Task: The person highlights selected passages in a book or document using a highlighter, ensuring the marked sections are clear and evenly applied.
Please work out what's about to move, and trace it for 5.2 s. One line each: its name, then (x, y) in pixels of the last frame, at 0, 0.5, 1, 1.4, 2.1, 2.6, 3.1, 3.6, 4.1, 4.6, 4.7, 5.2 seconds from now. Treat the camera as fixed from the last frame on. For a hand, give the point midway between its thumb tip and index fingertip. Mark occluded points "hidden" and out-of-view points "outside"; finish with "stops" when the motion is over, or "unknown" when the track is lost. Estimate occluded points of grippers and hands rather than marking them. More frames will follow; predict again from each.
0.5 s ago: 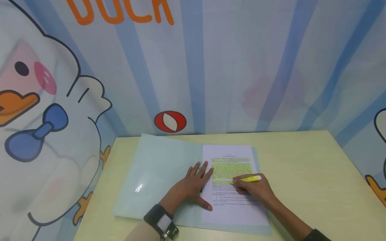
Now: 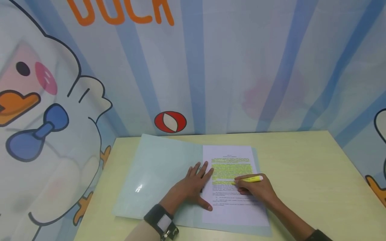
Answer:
yellow highlighter: (249, 180) (251, 180) (253, 180) (254, 180) (256, 180) (258, 180) (260, 180) (261, 180) (270, 172) (263, 176) (261, 178) (259, 180)
right hand: (233, 176) (235, 176) (236, 176) (237, 176) (239, 176) (241, 176) (242, 176) (243, 176) (249, 168) (245, 172) (244, 173) (242, 176)

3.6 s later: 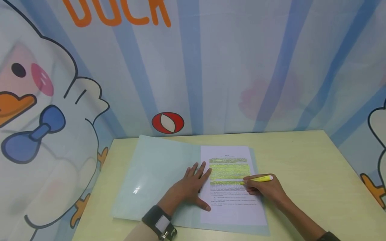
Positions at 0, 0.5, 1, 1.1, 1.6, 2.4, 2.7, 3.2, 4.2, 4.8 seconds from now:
yellow highlighter: (258, 179) (267, 172) (261, 176) (259, 177) (256, 180) (258, 179) (258, 180) (259, 179) (262, 179) (265, 179)
right hand: (241, 176) (247, 168) (243, 172) (242, 173) (239, 176) (241, 175) (241, 175) (241, 176) (244, 176) (246, 176)

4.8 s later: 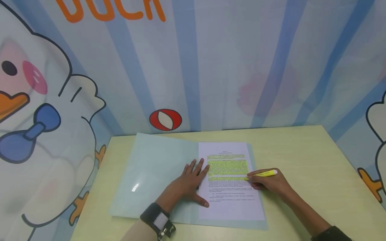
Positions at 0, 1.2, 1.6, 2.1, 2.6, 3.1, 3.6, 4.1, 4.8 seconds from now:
yellow highlighter: (262, 175) (266, 174) (268, 174) (266, 158) (245, 153) (231, 158) (226, 168) (225, 171) (223, 173)
right hand: (244, 172) (248, 172) (249, 171) (245, 156) (226, 152) (214, 158) (211, 167) (211, 170) (210, 172)

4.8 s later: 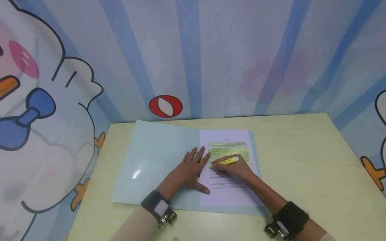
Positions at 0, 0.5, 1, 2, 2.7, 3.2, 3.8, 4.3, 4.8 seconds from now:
yellow highlighter: (225, 162) (224, 163) (224, 164) (226, 163) (228, 163) (230, 163) (232, 162) (234, 162) (236, 163)
right hand: (212, 161) (211, 161) (211, 162) (212, 162) (215, 162) (216, 162) (219, 161) (221, 161) (222, 161)

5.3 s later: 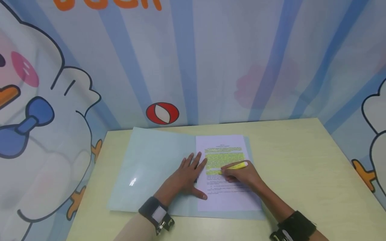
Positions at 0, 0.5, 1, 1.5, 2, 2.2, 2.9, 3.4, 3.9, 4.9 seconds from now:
yellow highlighter: (234, 167) (236, 168) (238, 167) (239, 167) (241, 167) (241, 166) (244, 166) (245, 166) (246, 166) (249, 166)
right hand: (220, 166) (222, 166) (224, 166) (225, 166) (226, 166) (227, 166) (230, 166) (230, 166) (231, 166) (234, 166)

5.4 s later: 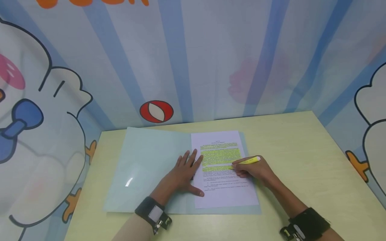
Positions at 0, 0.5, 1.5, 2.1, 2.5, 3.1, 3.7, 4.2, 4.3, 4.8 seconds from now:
yellow highlighter: (246, 162) (248, 162) (251, 162) (252, 162) (254, 162) (256, 162) (257, 161) (259, 161) stops
right hand: (231, 162) (232, 162) (235, 161) (236, 161) (238, 161) (239, 161) (240, 161) (242, 161) stops

